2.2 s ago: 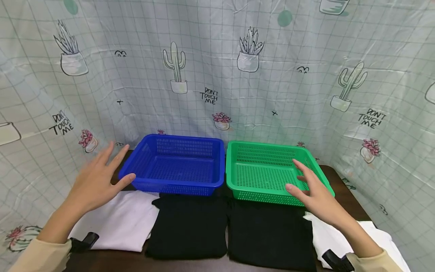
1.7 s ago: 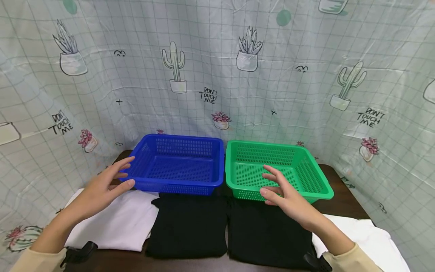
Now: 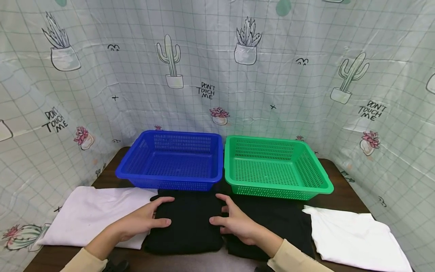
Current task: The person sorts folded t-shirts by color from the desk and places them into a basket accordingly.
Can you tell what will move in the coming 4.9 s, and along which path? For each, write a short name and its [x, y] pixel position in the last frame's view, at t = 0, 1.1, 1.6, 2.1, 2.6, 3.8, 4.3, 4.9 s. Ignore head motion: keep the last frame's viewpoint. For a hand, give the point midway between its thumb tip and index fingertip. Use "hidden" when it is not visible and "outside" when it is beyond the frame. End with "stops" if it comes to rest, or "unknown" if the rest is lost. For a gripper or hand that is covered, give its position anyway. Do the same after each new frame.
folded black t-shirt: [186, 222] [182, 217] [172, 176] [168, 146] [171, 151] [174, 159] [175, 162] [175, 163]
left hand: [176, 207] [173, 196] [160, 157] [159, 130] [161, 138] [166, 148] [166, 154] [166, 158]
right hand: [215, 204] [208, 196] [201, 160] [193, 136] [194, 142] [193, 152] [192, 157] [191, 159]

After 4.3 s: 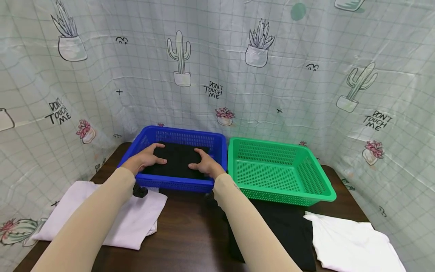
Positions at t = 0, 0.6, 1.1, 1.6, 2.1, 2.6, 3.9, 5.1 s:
left hand: [168, 153] [168, 156] [168, 157] [168, 157] [168, 156] [177, 147] [230, 203] [237, 209]
right hand: [194, 156] [194, 158] [194, 158] [194, 160] [194, 158] [214, 152] [314, 216] [289, 217]

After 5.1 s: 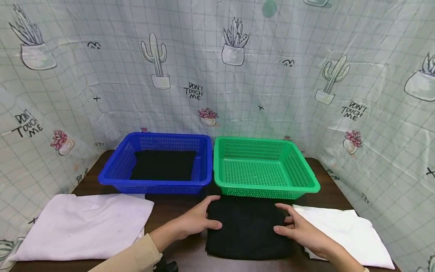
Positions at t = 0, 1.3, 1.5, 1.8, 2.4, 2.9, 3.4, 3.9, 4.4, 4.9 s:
folded black t-shirt: [249, 227] [224, 227] [213, 225] [195, 221] [170, 177] [159, 156] [158, 157] [159, 158] [159, 160] [160, 162]
left hand: [223, 208] [206, 203] [197, 198] [179, 193] [152, 153] [146, 138] [146, 142] [147, 145] [148, 147] [148, 152]
right hand: [275, 212] [245, 208] [237, 206] [224, 202] [200, 161] [189, 143] [184, 145] [183, 148] [183, 150] [183, 153]

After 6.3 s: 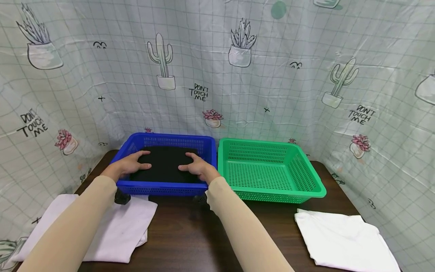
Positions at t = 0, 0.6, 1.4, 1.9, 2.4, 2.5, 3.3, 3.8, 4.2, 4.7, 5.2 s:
folded pale lilac-white t-shirt: [105, 227] [105, 227] [105, 227] [105, 227] [105, 227] [105, 227] [105, 227] [103, 239] [109, 239] [111, 238] [117, 236]
left hand: [154, 158] [153, 159] [156, 152] [136, 159] [93, 191] [87, 196] [80, 209] [90, 210] [96, 209] [101, 208] [106, 211]
right hand: [185, 159] [186, 158] [195, 158] [200, 172] [184, 199] [180, 202] [163, 213] [157, 215] [154, 218] [150, 213] [153, 209]

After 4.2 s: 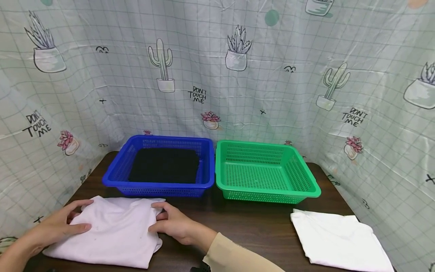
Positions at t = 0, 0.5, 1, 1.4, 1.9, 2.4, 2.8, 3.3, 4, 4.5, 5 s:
folded pale lilac-white t-shirt: [111, 230] [113, 229] [118, 227] [121, 228] [131, 222] [151, 211] [185, 189] [231, 168] [257, 164] [263, 168] [261, 170]
left hand: [96, 208] [101, 207] [106, 210] [111, 212] [116, 202] [132, 189] [163, 170] [208, 151] [237, 150] [245, 154] [246, 157]
right hand: [153, 217] [149, 212] [151, 208] [153, 209] [164, 203] [184, 191] [215, 171] [256, 154] [279, 154] [282, 159] [278, 163]

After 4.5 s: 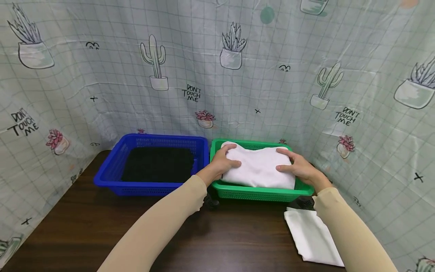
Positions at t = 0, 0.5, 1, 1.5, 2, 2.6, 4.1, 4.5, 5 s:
left hand: [240, 153] [241, 156] [240, 159] [240, 162] [241, 164] [242, 162] [275, 184] [285, 205] [295, 220]
right hand: [277, 158] [272, 162] [272, 163] [271, 165] [270, 168] [271, 167] [328, 186] [345, 208] [353, 221]

